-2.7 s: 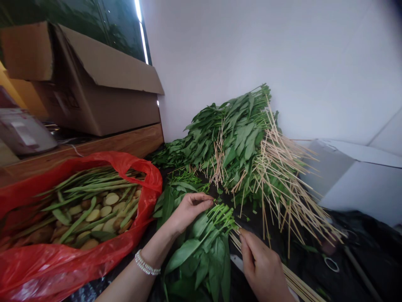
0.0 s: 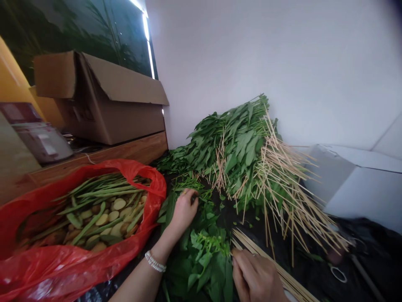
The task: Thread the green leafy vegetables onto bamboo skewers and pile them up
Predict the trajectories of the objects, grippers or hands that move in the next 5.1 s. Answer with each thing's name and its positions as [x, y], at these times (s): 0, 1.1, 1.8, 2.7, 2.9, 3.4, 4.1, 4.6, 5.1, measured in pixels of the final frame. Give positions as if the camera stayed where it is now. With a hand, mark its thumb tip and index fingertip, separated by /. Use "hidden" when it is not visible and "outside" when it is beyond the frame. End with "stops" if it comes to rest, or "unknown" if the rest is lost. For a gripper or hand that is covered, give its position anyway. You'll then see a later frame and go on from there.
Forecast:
bamboo skewer threaded with leafy greens: [209, 256] [208, 254] [213, 240] stops
short green stem pieces: hidden [205, 194] [212, 201] [211, 200] [213, 204] [212, 201] [212, 202] [213, 204] [215, 204]
left hand: [196, 199]/[201, 198] [205, 198]/[206, 197] [214, 207]/[217, 201] [217, 209]/[216, 210] [219, 217]/[218, 213] [213, 207]/[213, 206] [216, 211]/[213, 208] [217, 213]/[215, 210] [219, 213]/[218, 213]
right hand: [237, 261]/[230, 259] [239, 260]/[230, 259] [248, 246]/[240, 238] [249, 247]/[240, 239] [249, 247]/[240, 238] [249, 247]/[240, 239] stops

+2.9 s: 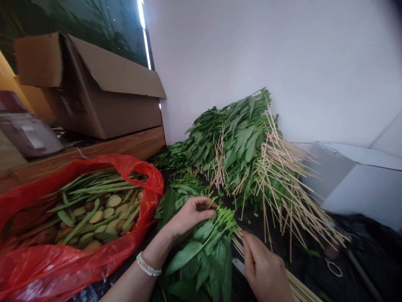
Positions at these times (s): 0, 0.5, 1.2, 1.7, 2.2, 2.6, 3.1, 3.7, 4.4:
left hand: [218, 214]/[217, 210] [212, 204]/[212, 203] [215, 208]/[212, 205] [216, 211]/[214, 207] [218, 210]/[217, 210] [214, 202]/[214, 203] [213, 202]/[214, 199] [216, 205]/[216, 203] [217, 209]/[217, 208]

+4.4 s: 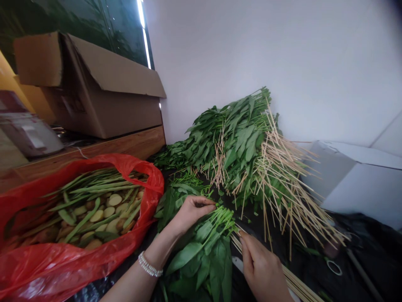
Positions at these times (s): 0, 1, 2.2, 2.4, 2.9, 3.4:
bamboo skewer threaded with leafy greens: [211, 237] [211, 237] [212, 236] [205, 223] [211, 214] [254, 176]
left hand: [217, 208]/[217, 207] [218, 208]/[219, 209] [225, 226]/[227, 209] [216, 208]/[216, 198] [213, 208]/[209, 185] [216, 219]/[218, 199]
right hand: [247, 244]/[237, 235] [246, 244]/[236, 236] [246, 243]/[235, 232] [249, 238]/[241, 227] [258, 227]/[251, 222] [282, 212]/[277, 209]

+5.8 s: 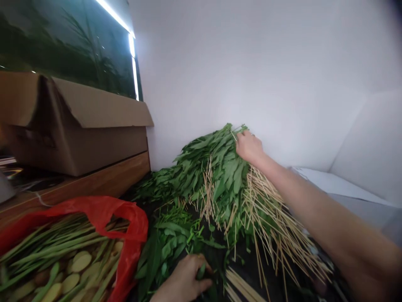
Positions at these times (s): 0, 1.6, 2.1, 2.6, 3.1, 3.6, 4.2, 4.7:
single bamboo skewer: hidden hidden hidden [247, 294] [228, 279] [235, 273] stops

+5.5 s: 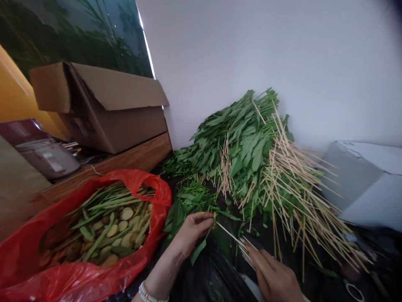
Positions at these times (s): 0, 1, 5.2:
left hand: [215, 220]/[215, 217] [217, 225]/[215, 223] [173, 187]/[169, 167]

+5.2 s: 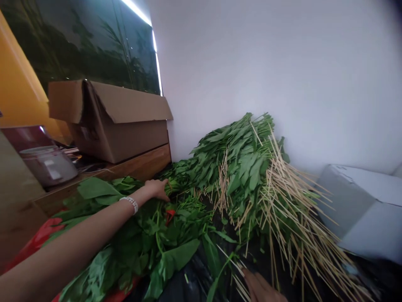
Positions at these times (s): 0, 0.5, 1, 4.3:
single bamboo skewer: hidden [241, 269] [268, 270] [231, 264]
leafy green sprig: hidden [219, 276] [234, 270] hidden
large tied bundle of leafy greens: [129, 222] [107, 199] [110, 205] [127, 196]
left hand: [171, 201]/[169, 180] [145, 171]/[156, 157] [151, 207]/[159, 188] [236, 272]/[234, 248]

